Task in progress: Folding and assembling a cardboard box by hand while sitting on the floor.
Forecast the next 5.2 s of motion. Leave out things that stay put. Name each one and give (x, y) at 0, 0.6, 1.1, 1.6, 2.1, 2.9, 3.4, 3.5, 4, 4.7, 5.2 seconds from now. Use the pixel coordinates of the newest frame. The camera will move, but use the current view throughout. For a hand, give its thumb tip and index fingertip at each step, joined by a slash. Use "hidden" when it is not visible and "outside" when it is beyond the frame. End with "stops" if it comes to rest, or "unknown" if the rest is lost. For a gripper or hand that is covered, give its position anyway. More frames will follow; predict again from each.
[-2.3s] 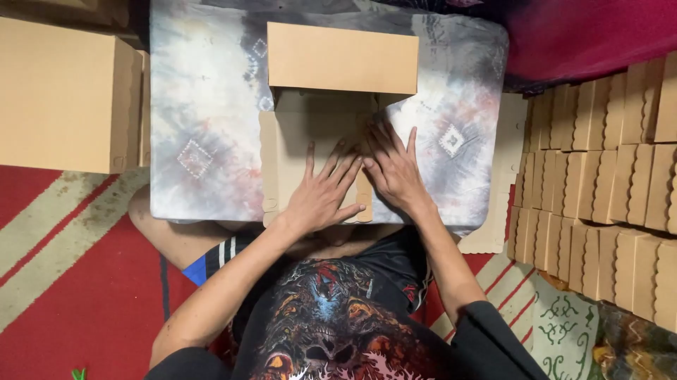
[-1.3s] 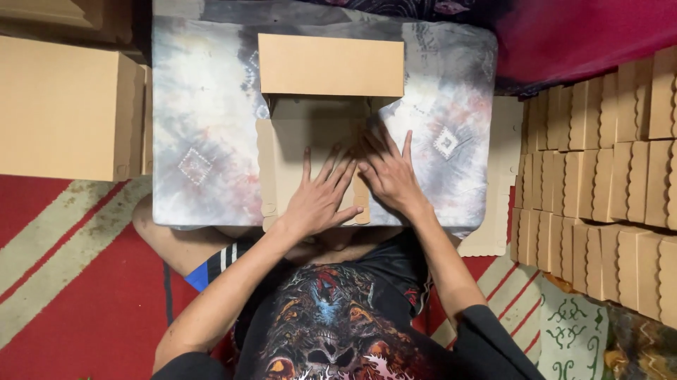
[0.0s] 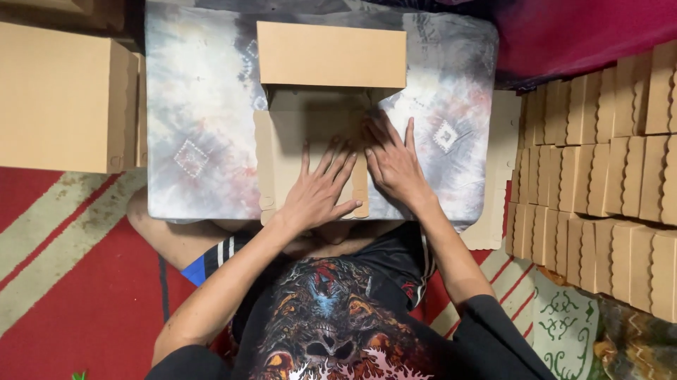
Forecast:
right hand: (368, 150)/(362, 129) (375, 234)/(366, 208) (372, 189)/(366, 163) (367, 156)/(362, 133) (369, 237)/(367, 206) (366, 180)/(363, 151) (370, 241)/(367, 210) (371, 230)/(368, 200) (365, 151)/(363, 126) (374, 244)/(370, 213) (371, 159)/(369, 134)

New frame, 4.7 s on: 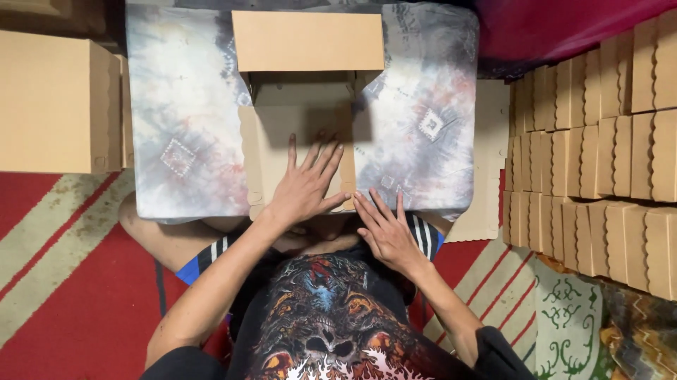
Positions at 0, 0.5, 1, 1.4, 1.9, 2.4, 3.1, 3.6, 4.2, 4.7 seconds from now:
right hand: (358, 229)/(353, 200) (350, 146)/(348, 122) (355, 198)/(349, 169) (357, 222)/(351, 194) (348, 145)/(344, 118) (355, 207)/(349, 179) (356, 162)/(352, 139) (356, 170)/(353, 144) (359, 203)/(354, 176) (350, 142)/(348, 120)

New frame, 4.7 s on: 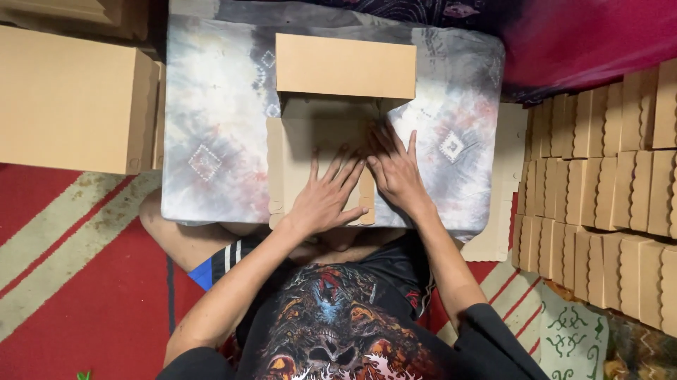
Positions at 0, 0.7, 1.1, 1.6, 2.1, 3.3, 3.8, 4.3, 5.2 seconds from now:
partly folded brown cardboard box: (331, 120) (328, 124) (331, 122) (332, 123) (330, 125) (382, 135) (400, 132) (418, 123) (401, 132)
left hand: (368, 209)/(361, 164) (366, 212)/(361, 167) (366, 212)/(362, 165) (367, 213)/(363, 166) (364, 213)/(361, 167) (354, 212)/(341, 183) (340, 206)/(337, 183) (355, 204)/(353, 181) (362, 224)/(349, 180)
right hand: (369, 157)/(368, 136) (374, 235)/(372, 208) (373, 169)/(371, 147) (373, 196)/(371, 168) (374, 223)/(372, 195) (380, 194)/(385, 165) (359, 196)/(357, 171) (356, 186)/(366, 158) (356, 216)/(358, 177)

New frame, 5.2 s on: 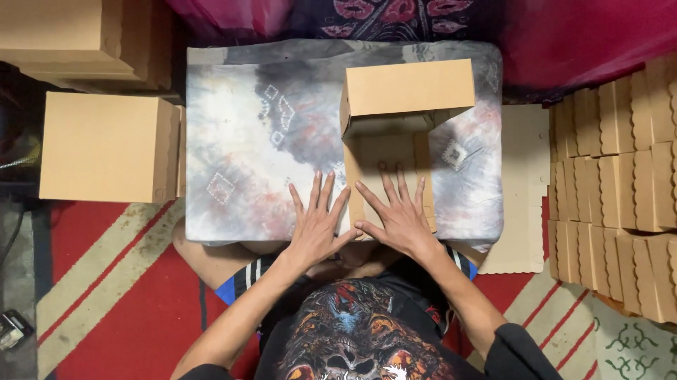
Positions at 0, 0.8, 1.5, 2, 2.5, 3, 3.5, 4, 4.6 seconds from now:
partly folded brown cardboard box: (394, 139) (392, 132) (384, 128) (386, 127) (386, 130) (383, 130) stops
left hand: (363, 231)/(348, 190) (346, 189)/(349, 152) (360, 264)/(364, 223) (349, 236)/(355, 196) (349, 195)/(344, 155) (359, 275)/(364, 233) (345, 206)/(346, 167) (350, 221)/(349, 183) (351, 264)/(357, 228)

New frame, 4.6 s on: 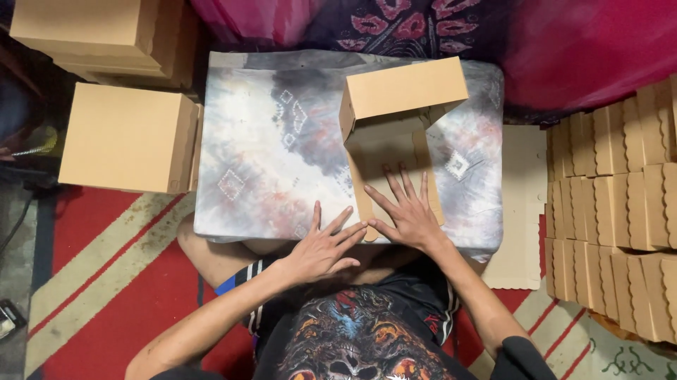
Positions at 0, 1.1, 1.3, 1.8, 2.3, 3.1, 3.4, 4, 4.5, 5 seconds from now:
left hand: (360, 264)/(366, 229) (365, 277)/(370, 236) (359, 260)/(363, 223) (351, 184)/(350, 153) (364, 274)/(370, 234) (348, 190)/(351, 154) (357, 220)/(358, 183) (361, 260)/(365, 222) (354, 189)/(350, 155) (365, 274)/(368, 236)

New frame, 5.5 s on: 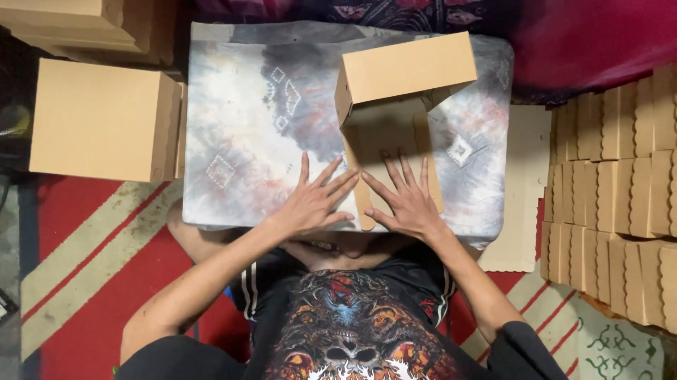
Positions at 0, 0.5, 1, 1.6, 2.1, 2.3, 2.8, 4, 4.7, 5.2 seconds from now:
left hand: (354, 219)/(359, 176) (355, 209)/(355, 167) (359, 252)/(364, 209) (348, 243)/(361, 210) (350, 180)/(345, 144) (359, 220)/(359, 182) (353, 250)/(359, 214) (355, 259)/(363, 222) (349, 176)/(346, 142) (357, 256)/(364, 220)

